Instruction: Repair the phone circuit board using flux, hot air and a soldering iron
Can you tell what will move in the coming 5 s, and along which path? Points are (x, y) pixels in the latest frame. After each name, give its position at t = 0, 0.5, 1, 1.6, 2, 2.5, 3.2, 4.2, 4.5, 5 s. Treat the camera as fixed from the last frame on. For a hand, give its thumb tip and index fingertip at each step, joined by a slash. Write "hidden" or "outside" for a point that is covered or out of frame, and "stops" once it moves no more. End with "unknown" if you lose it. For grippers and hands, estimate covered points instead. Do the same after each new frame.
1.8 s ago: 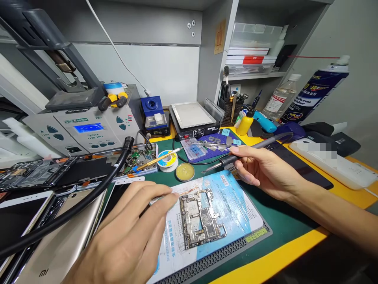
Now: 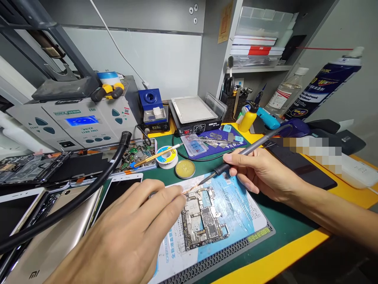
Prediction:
soldering iron: (243, 154) (244, 154) (245, 153) (250, 157) (248, 160) (249, 160) (245, 163) (246, 162) (248, 161) (250, 157)
pale green desoldering wick spool: (155, 203) (154, 200) (155, 200) (153, 197) (152, 196) (150, 193) (151, 192) stops
left hand: (161, 216)/(187, 202) (160, 214)/(196, 200) (154, 215)/(194, 198) (153, 216)/(191, 193) (155, 211)/(191, 192) (161, 204)/(189, 187) (158, 205)/(187, 189) (157, 208)/(194, 190) (156, 211)/(194, 193) (159, 212)/(196, 193)
right hand: (221, 163)/(232, 172) (222, 163)/(233, 171) (224, 163)/(232, 169) (233, 167)/(231, 165) (232, 170)/(229, 166) (232, 169)/(230, 167) (233, 174)/(228, 169) (236, 174)/(231, 167) (238, 173)/(232, 167) (240, 169)/(235, 162)

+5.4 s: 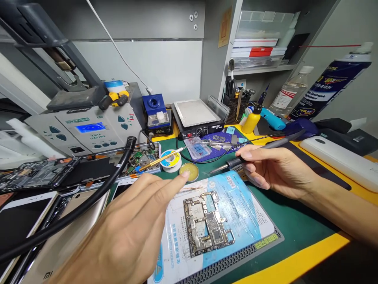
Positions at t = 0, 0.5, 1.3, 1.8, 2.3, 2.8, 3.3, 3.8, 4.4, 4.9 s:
soldering iron: (251, 155) (252, 155) (248, 156) (250, 156) (252, 158) (250, 160) (246, 159) (248, 161) (247, 166) (247, 166)
pale green desoldering wick spool: (157, 197) (157, 195) (159, 194) (164, 198) hidden hidden hidden (168, 195) stops
left hand: (163, 204)/(189, 176) (169, 193)/(171, 165) (166, 194)/(167, 168) (170, 197)/(183, 193) (171, 205)/(185, 201) (169, 209)/(185, 198) (170, 207)/(186, 197) (164, 208)/(189, 192) (163, 210)/(186, 191) (169, 209)/(187, 193)
right hand: (243, 156)/(239, 155) (243, 158)/(237, 156) (241, 156)/(235, 156) (240, 154)/(238, 158) (239, 163)/(235, 162) (237, 166)/(234, 164) (230, 161)/(234, 170) (235, 164)/(232, 162) (235, 172)/(232, 170) (234, 174)/(232, 170)

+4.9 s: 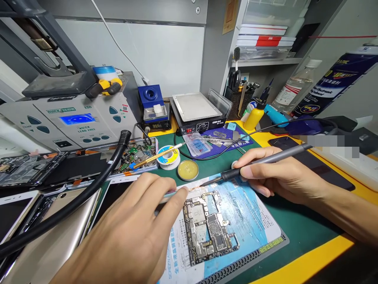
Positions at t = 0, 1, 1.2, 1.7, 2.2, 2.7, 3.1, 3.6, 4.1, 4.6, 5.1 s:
soldering iron: (254, 165) (253, 164) (253, 165) (253, 164) (254, 163) (258, 158) (252, 163) (253, 164) stops
left hand: (167, 211)/(187, 193) (186, 206)/(189, 193) (169, 204)/(180, 199) (167, 206)/(179, 200) (171, 203)/(181, 201) (166, 202)/(181, 200) (166, 201)/(181, 199) (164, 205)/(181, 199) (166, 200)/(181, 200) stops
right hand: (239, 173)/(236, 169) (242, 172)/(235, 167) (244, 175)/(237, 169) (244, 174)/(235, 168) (244, 170)/(236, 167) (245, 161)/(243, 162) (240, 169)/(237, 166) (241, 171)/(236, 168) (244, 171)/(239, 169) (243, 171)/(236, 167) (246, 171)/(239, 168)

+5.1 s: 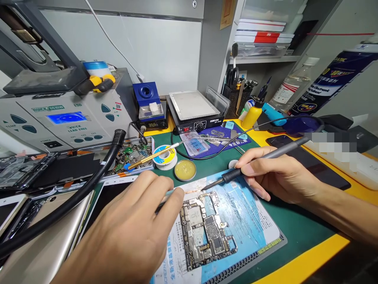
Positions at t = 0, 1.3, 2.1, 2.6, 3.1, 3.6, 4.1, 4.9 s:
soldering iron: (254, 164) (255, 164) (256, 164) (255, 164) (255, 154) (256, 153) (259, 149) (253, 160)
pale green desoldering wick spool: (167, 196) (167, 196) (169, 196) (169, 196) (167, 215) (164, 244) (149, 210) (163, 193)
phone circuit board: (207, 230) (207, 230) (207, 230) (207, 230) (207, 230) (208, 231) (213, 243) (213, 243)
left hand: (163, 205)/(179, 204) (162, 203)/(179, 204) (162, 209)/(181, 210) (162, 208)/(179, 207) (165, 201)/(180, 191) (191, 216)/(199, 199) (180, 196)/(173, 198) (185, 201)/(176, 209)
right hand: (245, 171)/(238, 168) (244, 171)/(240, 170) (245, 170)/(242, 168) (245, 173)/(240, 169) (238, 150)/(246, 164) (246, 147)/(240, 153) (247, 149)/(239, 148) (238, 164)/(239, 167)

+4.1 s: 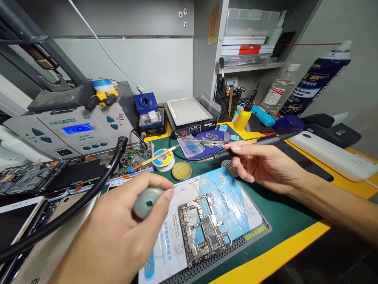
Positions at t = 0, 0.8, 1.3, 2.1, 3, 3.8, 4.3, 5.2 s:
soldering iron: (241, 148) (237, 158) stops
pale green desoldering wick spool: (148, 203) (161, 191) (162, 189) stops
left hand: (174, 190)/(169, 193) (180, 197)/(173, 204) (179, 196)/(174, 204) (181, 196)/(175, 206) (187, 184)/(171, 206) (184, 186)/(170, 207) (183, 192)/(174, 206) (186, 189)/(173, 202)
right hand: (231, 148)/(225, 148) (224, 162)/(226, 165) (222, 165)/(221, 166) stops

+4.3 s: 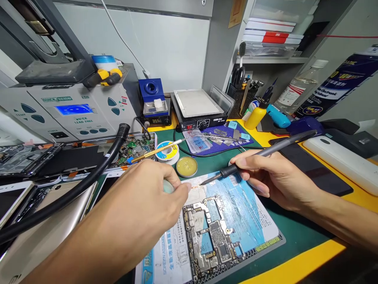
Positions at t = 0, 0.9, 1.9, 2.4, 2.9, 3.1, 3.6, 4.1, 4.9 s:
soldering iron: (252, 159) (254, 158) (256, 158) (256, 158) (257, 158) (258, 158) (263, 157) (261, 164) (264, 167)
right hand: (236, 162)/(231, 165) (237, 162)/(233, 164) (237, 161)/(233, 165) (237, 160)/(234, 164) (239, 159)/(235, 164) (238, 159)/(235, 164) (245, 153)/(239, 160) (245, 166)/(242, 168) (255, 162)/(248, 169)

